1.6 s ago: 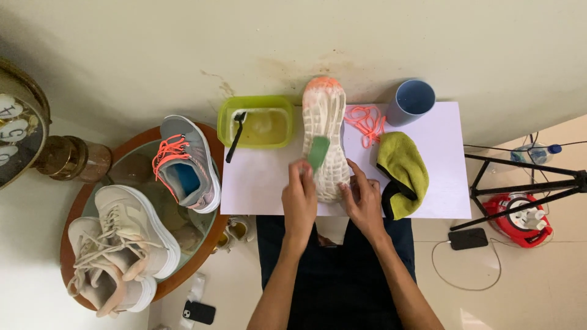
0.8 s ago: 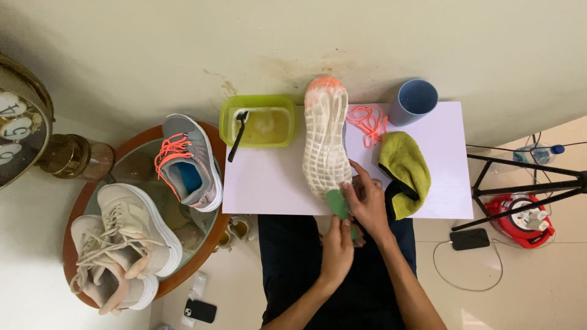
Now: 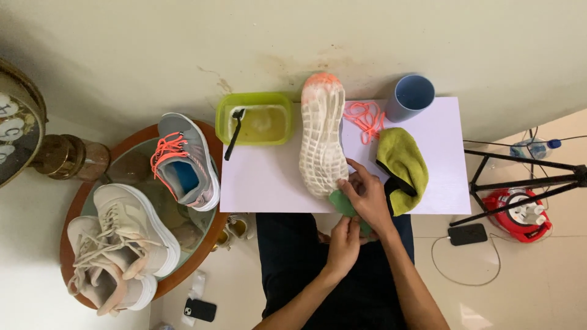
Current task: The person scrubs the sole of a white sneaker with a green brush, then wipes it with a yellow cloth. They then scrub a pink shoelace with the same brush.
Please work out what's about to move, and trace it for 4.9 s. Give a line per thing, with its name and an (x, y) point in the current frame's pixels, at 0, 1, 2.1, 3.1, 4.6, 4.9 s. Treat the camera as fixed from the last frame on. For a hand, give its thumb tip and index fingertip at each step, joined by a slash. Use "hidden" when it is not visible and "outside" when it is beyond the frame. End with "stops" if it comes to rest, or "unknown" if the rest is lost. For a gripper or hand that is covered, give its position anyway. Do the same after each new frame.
green scrub brush: (347, 207) (320, 114) (318, 94) (311, 81) (258, 122) (257, 126)
left hand: (357, 218)/(366, 219) (316, 124)/(318, 143) (314, 103)/(319, 122) (308, 89)/(305, 102) (255, 128)/(261, 143) (256, 134)/(242, 124)

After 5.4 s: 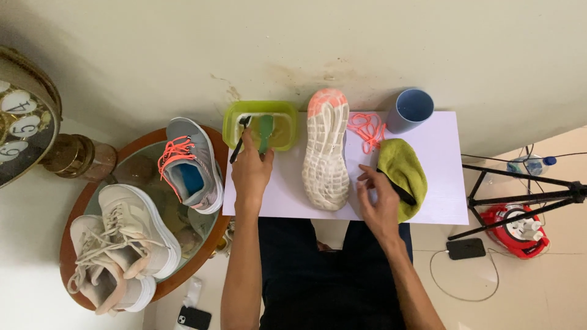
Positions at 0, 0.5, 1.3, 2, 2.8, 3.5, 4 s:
yellow cloth with black trim: (403, 178) (395, 170) (360, 170) (349, 185) (352, 186) (328, 153) (327, 153)
left hand: (267, 149)/(249, 131) (266, 154)/(250, 140) (346, 155)/(359, 149) (357, 182)/(364, 161) (321, 175)/(322, 154) (306, 105)/(304, 92) (313, 82)/(309, 85)
right hand: (360, 183)/(360, 165) (398, 182)/(397, 163) (375, 184)/(367, 170) (371, 172)/(354, 146) (381, 158)/(383, 143) (364, 90)/(363, 80) (354, 89)/(360, 86)

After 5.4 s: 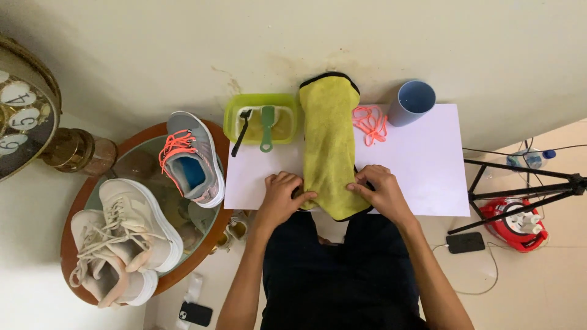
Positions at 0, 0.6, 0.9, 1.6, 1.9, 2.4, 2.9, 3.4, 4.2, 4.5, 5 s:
left hand: (316, 193)/(302, 192) (308, 164)/(305, 170) (295, 158)/(296, 169) (299, 141)/(299, 147) (315, 139)/(302, 123) (338, 126)/(326, 98) (348, 125)/(335, 95) (341, 169)/(337, 145) (311, 152)/(312, 128) (342, 131)/(338, 105) (337, 204)/(327, 155)
right hand: (347, 186)/(355, 186) (353, 172)/(353, 174) (357, 171)/(355, 174) (356, 140)/(354, 143) (351, 136)/(356, 119) (342, 144)/(349, 112) (340, 159)/(345, 132) (335, 122)/(337, 94) (316, 173)/(323, 142) (316, 200)/(328, 169) (325, 206)/(345, 147)

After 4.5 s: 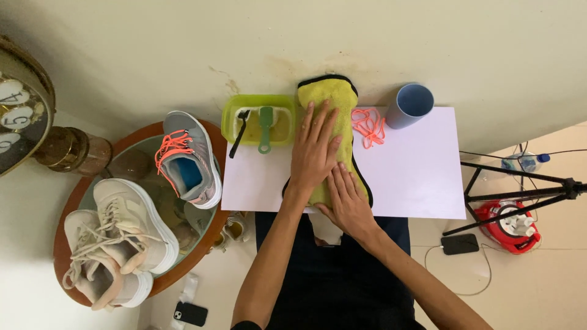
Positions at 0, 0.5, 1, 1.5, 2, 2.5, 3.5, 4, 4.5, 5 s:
yellow cloth with black trim: (329, 145) (322, 142) (333, 142) (336, 139) stops
left hand: (342, 135)/(338, 109) (335, 207)/(326, 158) (333, 212)/(341, 167) (336, 204)/(344, 178) (307, 195)/(313, 140) (317, 206)/(308, 162) (316, 172)/(305, 142) (338, 124)/(329, 95) (338, 100)/(334, 72) (329, 89)/(326, 78)
right hand: (314, 203)/(327, 172) (323, 209)/(343, 151) (336, 209)/(355, 158) (335, 207)/(360, 157) (348, 204)/(364, 147) (341, 208)/(352, 162) (359, 191)/(358, 148) (342, 128)/(355, 98) (341, 120)/(358, 94) (342, 114)/(345, 80)

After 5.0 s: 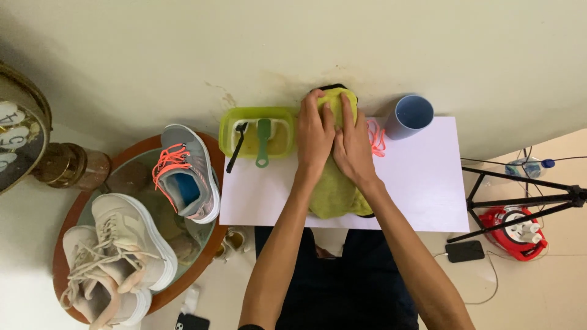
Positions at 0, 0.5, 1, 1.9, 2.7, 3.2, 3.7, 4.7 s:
left hand: (326, 103)/(322, 92) (322, 112)/(329, 91) (326, 109)/(324, 93) (335, 133)/(323, 94) (337, 134)/(309, 112) (334, 111)/(316, 103) (330, 153)/(311, 116) (307, 176)/(303, 163)
right hand: (339, 129)/(341, 94) (339, 119)/(339, 90) (344, 106)/(341, 92) (344, 171)/(352, 143) (341, 175)/(352, 149) (339, 179)/(350, 153) (344, 179)/(349, 159) (326, 196)/(350, 175)

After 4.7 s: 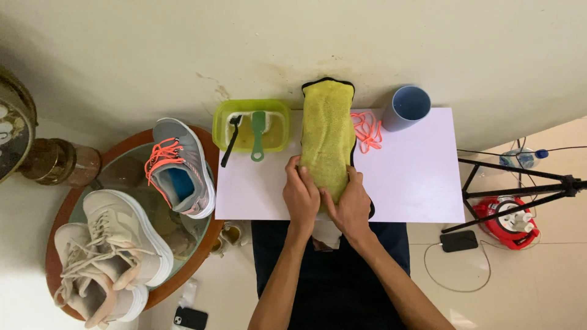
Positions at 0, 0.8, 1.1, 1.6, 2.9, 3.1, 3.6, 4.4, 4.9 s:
unlaced grey sneaker with white and orange sole: hidden hidden (334, 91) (334, 91) (325, 147) (325, 145) (323, 136) (343, 151) (418, 165)
yellow cloth with black trim: (327, 146) (336, 147) (336, 150) (341, 192) (394, 181) (382, 181) (362, 180) (380, 163) (367, 179)
left hand: (302, 169)/(298, 156) (333, 104)/(327, 88) (322, 121)/(326, 118) (331, 195)/(338, 196) (346, 158)/(298, 132) (345, 155)/(300, 130) (339, 148)/(292, 113) (325, 146)/(336, 140) (381, 180)/(368, 140)
right hand: (322, 189)/(346, 167) (333, 193)/(325, 201) (335, 191)/(331, 205) (343, 195)/(350, 190) (417, 167)/(404, 162) (399, 169)/(387, 158) (364, 171)/(371, 151) (375, 159)/(351, 146) (446, 162)/(437, 162)

